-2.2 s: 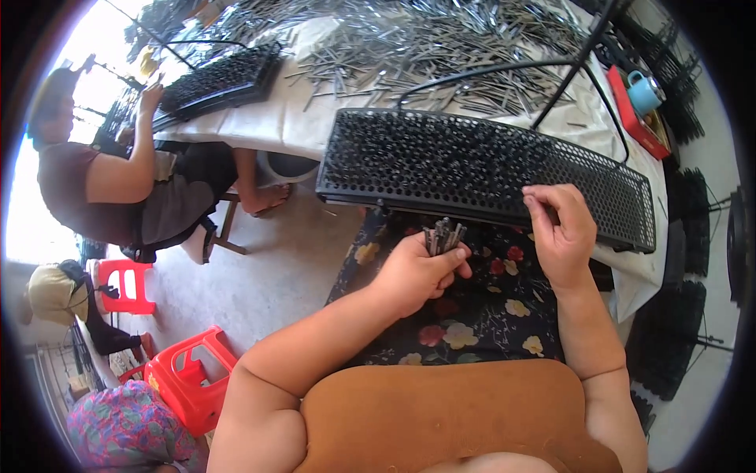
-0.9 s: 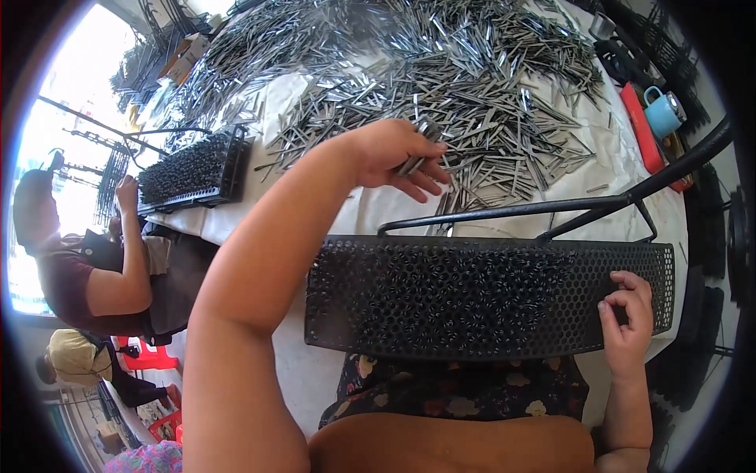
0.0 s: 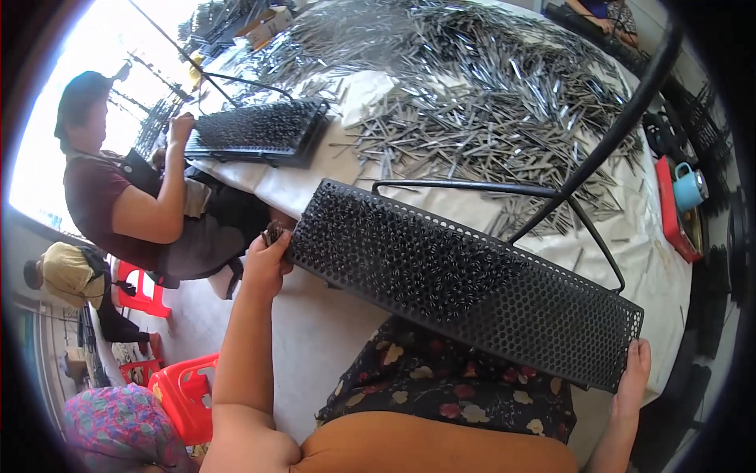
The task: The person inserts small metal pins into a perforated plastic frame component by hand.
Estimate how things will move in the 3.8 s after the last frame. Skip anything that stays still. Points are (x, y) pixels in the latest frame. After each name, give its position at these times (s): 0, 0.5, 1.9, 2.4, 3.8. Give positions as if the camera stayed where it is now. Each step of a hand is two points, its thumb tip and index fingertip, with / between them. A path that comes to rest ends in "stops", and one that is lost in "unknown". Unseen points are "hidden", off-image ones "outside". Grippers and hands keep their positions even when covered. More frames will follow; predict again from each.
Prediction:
black perforated rack with hanger: (467, 281) (434, 254) (411, 243) (432, 255) (469, 240)
bundle of metal pins: (274, 234) (257, 199) (256, 198) (267, 202) hidden
left hand: (289, 230)/(288, 234) (271, 195)/(270, 200) (270, 196)/(271, 200) (281, 200)/(282, 204) (283, 223)/(287, 224)
right hand: (636, 342)/(629, 342) (623, 328)/(614, 336) (633, 321)/(627, 328) (630, 339)/(623, 345) (614, 287)/(608, 292)

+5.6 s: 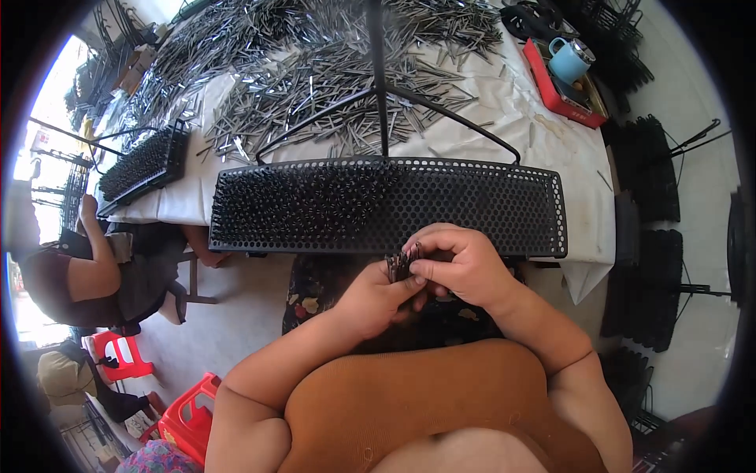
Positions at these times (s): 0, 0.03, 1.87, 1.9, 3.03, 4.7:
bundle of metal pins: (399, 267) (400, 267) (391, 233) (391, 232) (387, 230) (382, 231)
small bunch of metal pins: hidden hidden (430, 151) (430, 151) (436, 151) (450, 151)
left hand: (425, 274)/(432, 280) (426, 277)/(431, 282) (403, 238)/(411, 237) (403, 238)/(411, 237) (402, 237)/(409, 237) (400, 236)/(407, 233)
right hand: (420, 265)/(415, 258) (419, 265)/(415, 259) (422, 156)/(424, 141) (422, 157)/(424, 141) (429, 155)/(426, 141) (444, 154)/(440, 137)

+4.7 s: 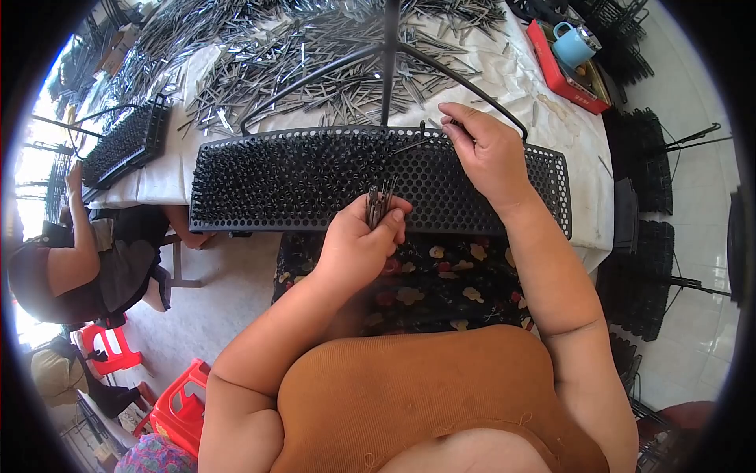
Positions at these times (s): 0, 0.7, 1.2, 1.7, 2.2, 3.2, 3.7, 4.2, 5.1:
small bunch of metal pins: (455, 123) (467, 124) (469, 123) (450, 128) (458, 133) (438, 131) (425, 133) hidden hidden
right hand: (448, 126)/(445, 107) (453, 122)/(453, 108) (459, 123)/(458, 111) (452, 133)/(446, 118) (452, 134)/(450, 123) (420, 128)/(415, 109) (427, 137)/(425, 126) (425, 162)/(422, 153) (440, 198)/(432, 190)

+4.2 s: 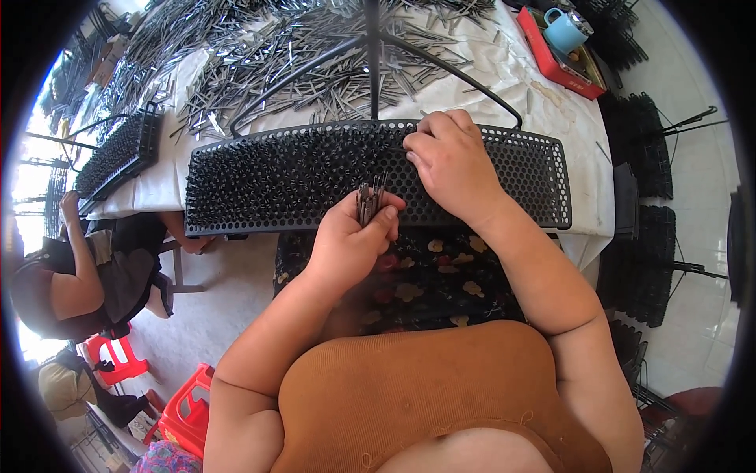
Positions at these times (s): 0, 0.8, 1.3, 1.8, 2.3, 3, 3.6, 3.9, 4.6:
bundle of metal pins: (370, 202) (369, 202) (373, 210) (386, 218) (387, 216) (391, 225) (406, 230) (400, 224) (396, 222)
small bunch of metal pins: hidden hidden hidden hidden hidden (413, 207) (436, 208) (439, 204) (478, 117)
left hand: (391, 210)/(398, 206) (392, 210)/(398, 207) (398, 223)/(402, 220) (408, 234)/(413, 231) (410, 233)/(412, 229) (421, 233)/(423, 240) (428, 234)/(434, 244) (423, 229)/(431, 231) (422, 232)/(427, 233)
right hand: (418, 155)/(415, 146) (434, 191)/(426, 183) (453, 231)/(439, 218) (434, 113)/(430, 104) (420, 115)/(415, 107) (408, 224)/(399, 211) (428, 218)/(419, 200) (433, 209)/(423, 192) (473, 120)/(479, 108)

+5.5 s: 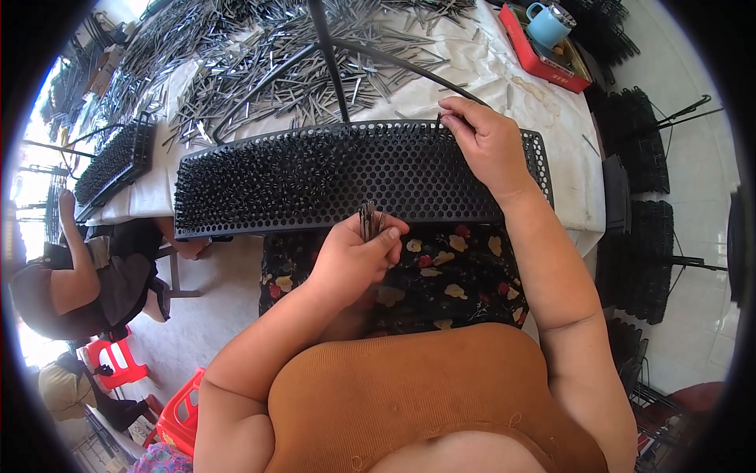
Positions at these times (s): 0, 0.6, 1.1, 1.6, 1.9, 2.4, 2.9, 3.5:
bundle of metal pins: (371, 221) (374, 222) (373, 224) (373, 225) (378, 225) (378, 223) (391, 233) (380, 229)
small bunch of metal pins: hidden hidden hidden hidden hidden hidden (413, 205) (492, 129)
left hand: (395, 230)/(401, 231) (396, 230)/(402, 232) (396, 232)/(403, 231) (396, 232)/(403, 231) (398, 238)/(407, 234) (398, 236)/(416, 231) (409, 240)/(428, 246) (399, 239)/(412, 246)
right hand: (449, 116)/(447, 102) (440, 120)/(437, 106) (440, 128)/(433, 114) (432, 119)/(433, 111) (437, 133)/(436, 117) (417, 200)/(409, 180) (409, 223)/(398, 210) (493, 125)/(497, 117)

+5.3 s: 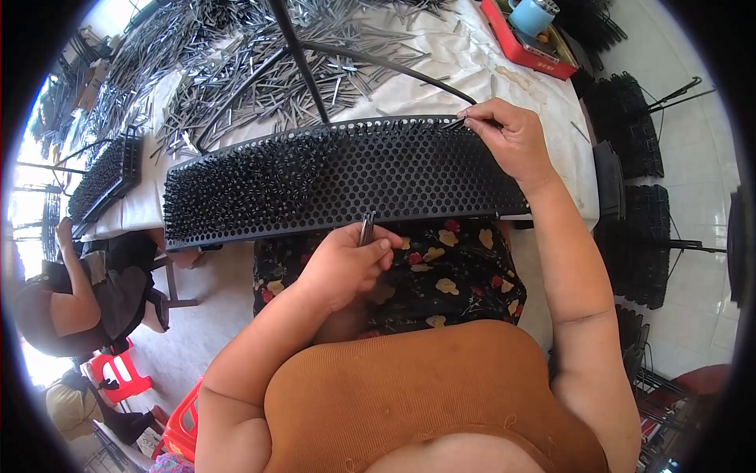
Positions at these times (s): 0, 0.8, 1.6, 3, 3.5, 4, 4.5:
right hand: (471, 122)/(470, 116) (460, 125)/(452, 112) (468, 123)/(467, 113) (458, 126)/(463, 126) (457, 121)/(461, 119) (456, 109)/(462, 109) (466, 125)/(469, 118)

